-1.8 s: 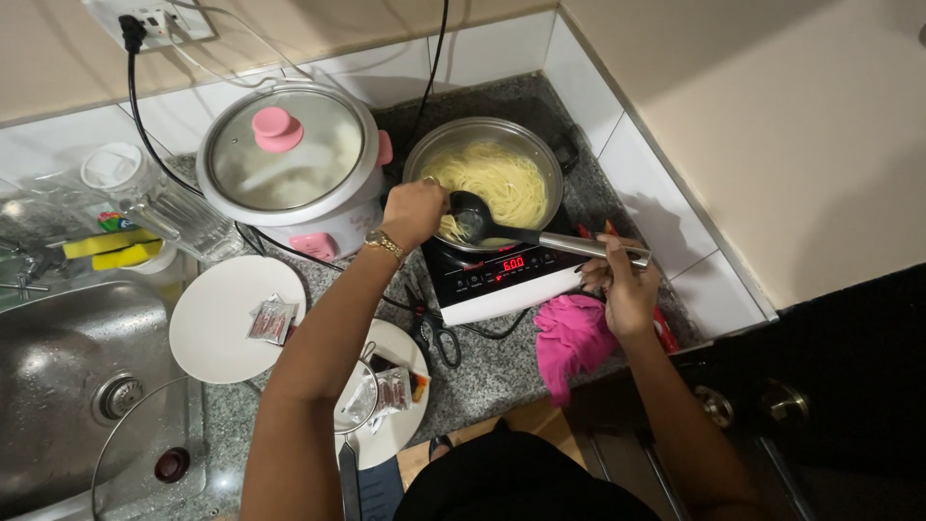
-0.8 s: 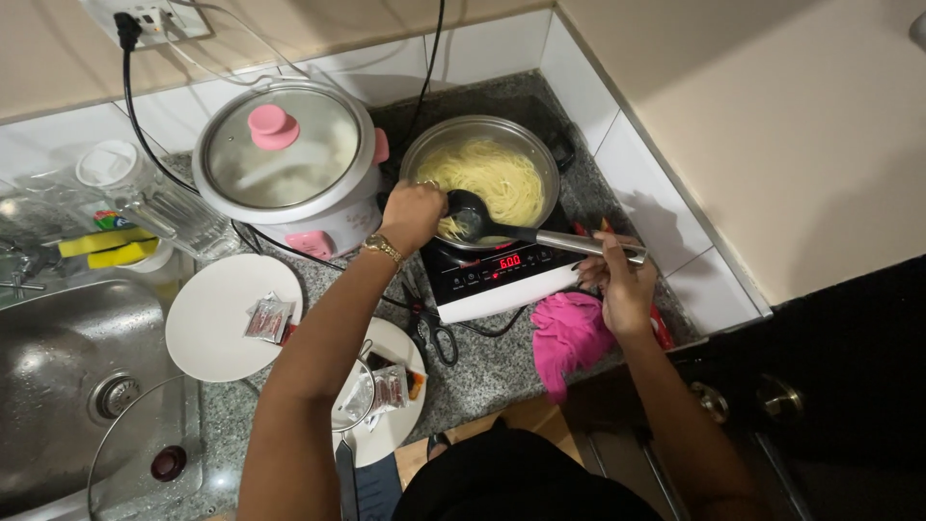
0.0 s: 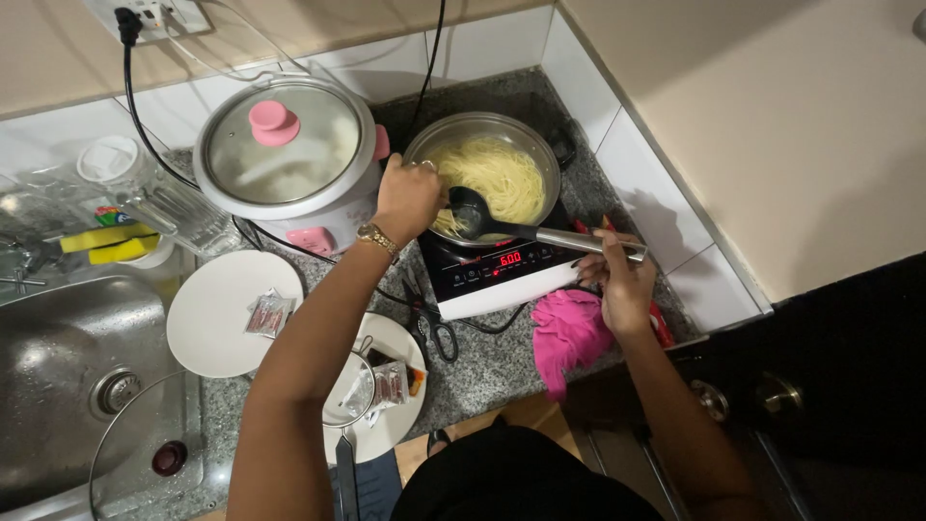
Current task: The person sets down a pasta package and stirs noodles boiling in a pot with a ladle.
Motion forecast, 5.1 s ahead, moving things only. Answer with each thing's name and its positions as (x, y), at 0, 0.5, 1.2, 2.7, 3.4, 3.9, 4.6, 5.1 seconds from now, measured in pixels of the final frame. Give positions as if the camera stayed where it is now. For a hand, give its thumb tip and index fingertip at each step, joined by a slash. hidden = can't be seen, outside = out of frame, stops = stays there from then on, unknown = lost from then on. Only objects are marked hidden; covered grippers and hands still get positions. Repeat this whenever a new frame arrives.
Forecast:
black ladle with steel handle: (535, 233) (532, 235) (510, 253) (505, 253) (513, 249) (519, 253) (492, 230) (489, 208)
left hand: (433, 197)/(431, 201) (442, 199)/(444, 202) (441, 188)/(432, 189) (455, 332)/(451, 320) (477, 342)/(480, 322) (492, 351)/(494, 341) (481, 348)/(481, 334) (477, 347)/(478, 334)
right hand: (611, 236)/(597, 235) (592, 255)/(584, 246) (549, 316)/(547, 293) (554, 328)/(533, 300) (541, 345)/(539, 323) (547, 349)/(543, 324) (541, 313)/(509, 278) (525, 276)/(503, 251)

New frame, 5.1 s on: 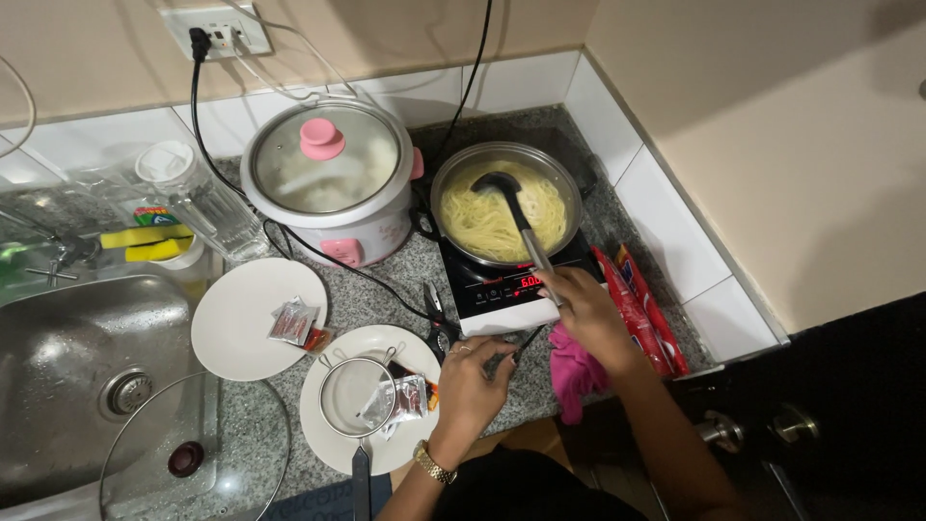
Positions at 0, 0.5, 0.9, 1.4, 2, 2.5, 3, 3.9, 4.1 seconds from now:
black ladle with steel handle: (525, 230) (560, 241) (564, 256) (567, 254) (556, 261) (533, 270) (525, 286) (582, 317) (587, 323)
left hand: (510, 361)/(511, 348) (517, 362)/(518, 349) (518, 363)/(519, 350) (517, 367)/(519, 354) (510, 371)/(498, 363) (493, 377)/(501, 367) (500, 403)/(488, 403) (527, 434)/(523, 440) (545, 453)/(552, 464)
right hand: (555, 297)/(538, 270) (582, 317)/(571, 288) (607, 340)/(581, 299) (597, 339)/(585, 307) (574, 351)/(579, 324) (558, 360)/(558, 337) (557, 372)/(552, 354) (604, 393)/(600, 374) (611, 395)/(607, 377)

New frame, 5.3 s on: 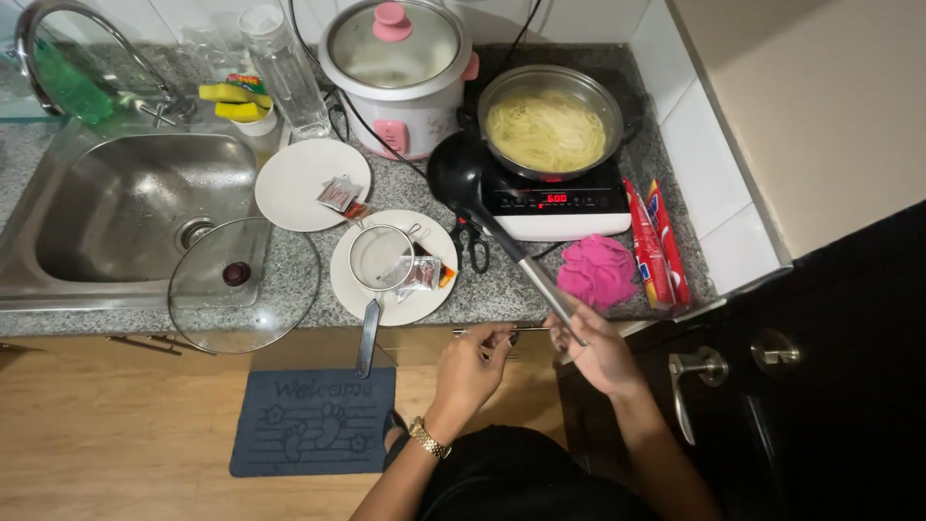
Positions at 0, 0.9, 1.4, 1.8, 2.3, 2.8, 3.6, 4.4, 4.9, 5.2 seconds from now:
black ladle with steel handle: (506, 243) (437, 245) (434, 256) (438, 258) (424, 256) stops
left hand: (509, 342)/(509, 330) (447, 340)/(447, 318) (447, 342)/(448, 321) (446, 345)/(449, 325) (439, 327)/(436, 341) (452, 368)/(457, 365) (461, 412)/(469, 404) stops
right hand: (572, 319)/(551, 293) (498, 303)/(489, 284) (489, 309)/(486, 296) (490, 312)/(494, 296) (510, 317)/(517, 298) (419, 363)/(426, 328) (400, 381)/(413, 384) stops

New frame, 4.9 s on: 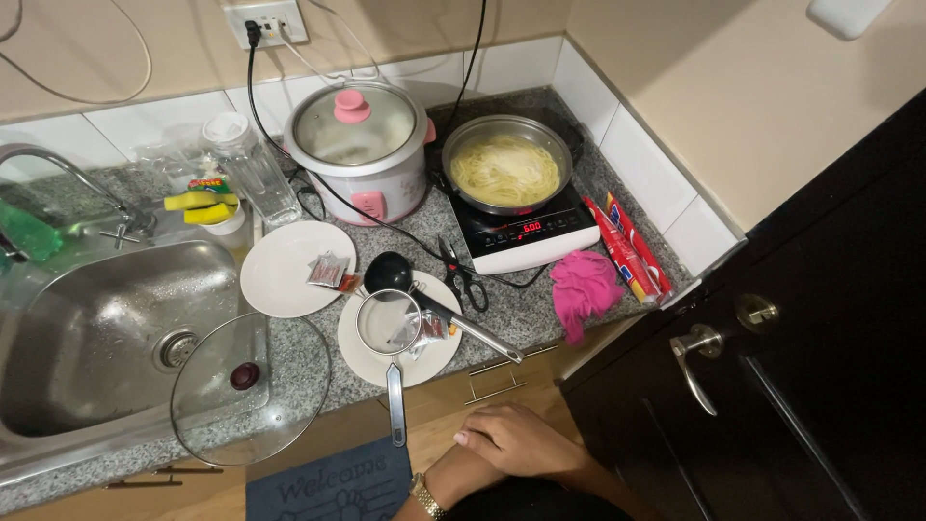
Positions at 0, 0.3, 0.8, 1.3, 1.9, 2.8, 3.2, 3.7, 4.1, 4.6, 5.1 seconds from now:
pink cloth: (584, 288) (584, 288) (584, 288) (584, 288) (584, 288) (579, 290) (581, 286) (583, 290) (626, 292) (656, 327) (647, 261)
left hand: (513, 457)/(516, 450) (515, 457)/(517, 451) (515, 455)/(518, 450) (517, 454)/(520, 449) (515, 452)/(519, 449) (527, 433)/(529, 413) (531, 423)/(535, 407) (541, 416)/(544, 398) (545, 396)/(539, 392) (540, 392)/(541, 390) (533, 392)/(529, 404)
right hand: (462, 438)/(469, 438) (464, 437)/(469, 437) (464, 436)/(472, 436) (465, 433)/(474, 435) (465, 430)/(472, 433) (577, 293)/(599, 265) (573, 297)/(596, 272) (610, 280)/(612, 271) (672, 284)/(680, 277) (711, 312)/(716, 306) (707, 242)/(710, 242)

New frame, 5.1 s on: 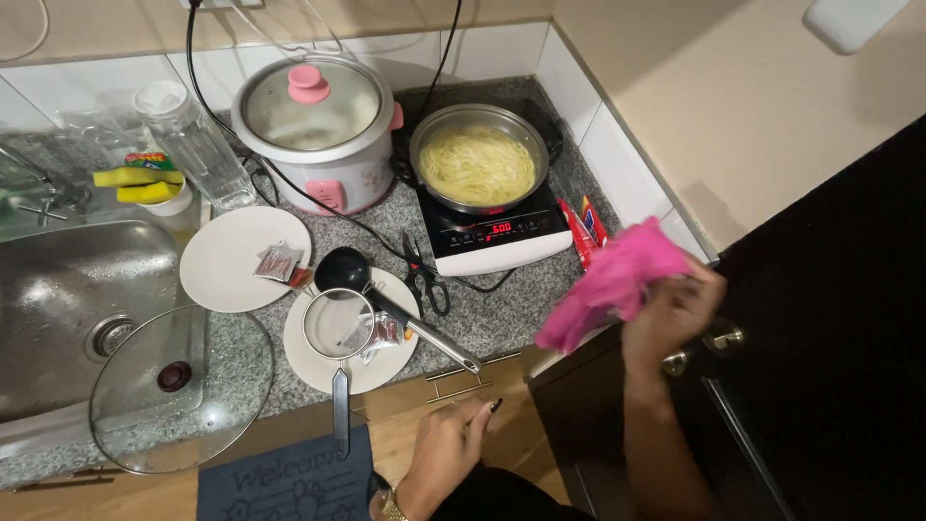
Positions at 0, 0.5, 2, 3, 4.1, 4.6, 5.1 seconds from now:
black ladle with steel handle: (394, 310) (394, 310) (425, 277) (527, 186) (483, 178) (488, 184) (485, 176)
pink cloth: (615, 279) (534, 285) stops
left hand: (486, 408)/(482, 419) (499, 420)/(481, 419) (416, 435)/(434, 424) (529, 315)/(526, 310) (524, 307)/(519, 303) (521, 306)/(521, 304) (521, 306)/(506, 323)
right hand: (679, 264)/(682, 264) (540, 292)/(544, 280) (475, 352)/(483, 333) (555, 270)/(562, 240) (531, 238)/(515, 202) (545, 241)/(527, 208) (541, 226)/(521, 197)

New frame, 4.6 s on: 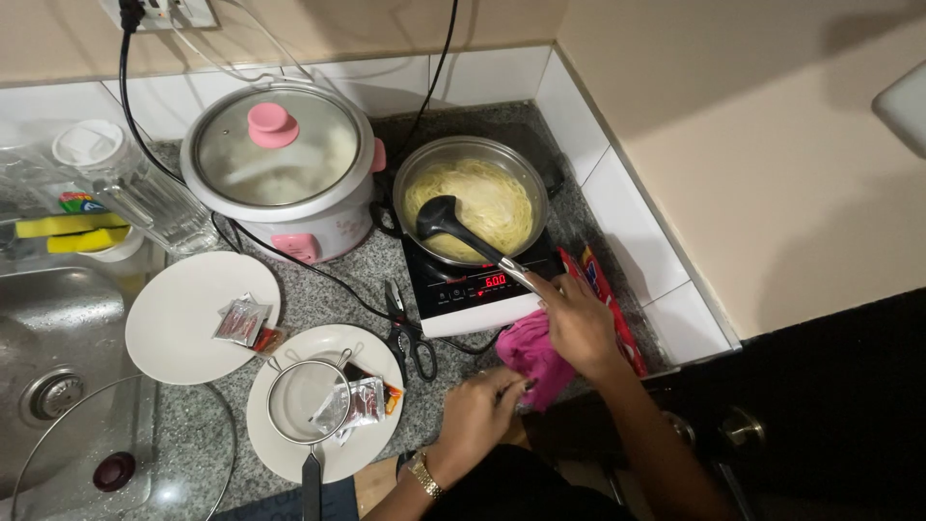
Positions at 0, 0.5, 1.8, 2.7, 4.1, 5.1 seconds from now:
black ladle with steel handle: (491, 253) (488, 243) (529, 215) (522, 223) (538, 226) (550, 237)
left hand: (525, 388)/(525, 384) (525, 387)/(508, 404) (528, 400)/(521, 397) (513, 393)/(502, 414) (521, 401)/(508, 412) (519, 398)/(512, 403)
right hand: (552, 306)/(533, 270) (548, 289)/(527, 258) (572, 270)/(563, 237) (569, 275)/(563, 240) (593, 277)/(579, 244) (597, 288)/(590, 259)

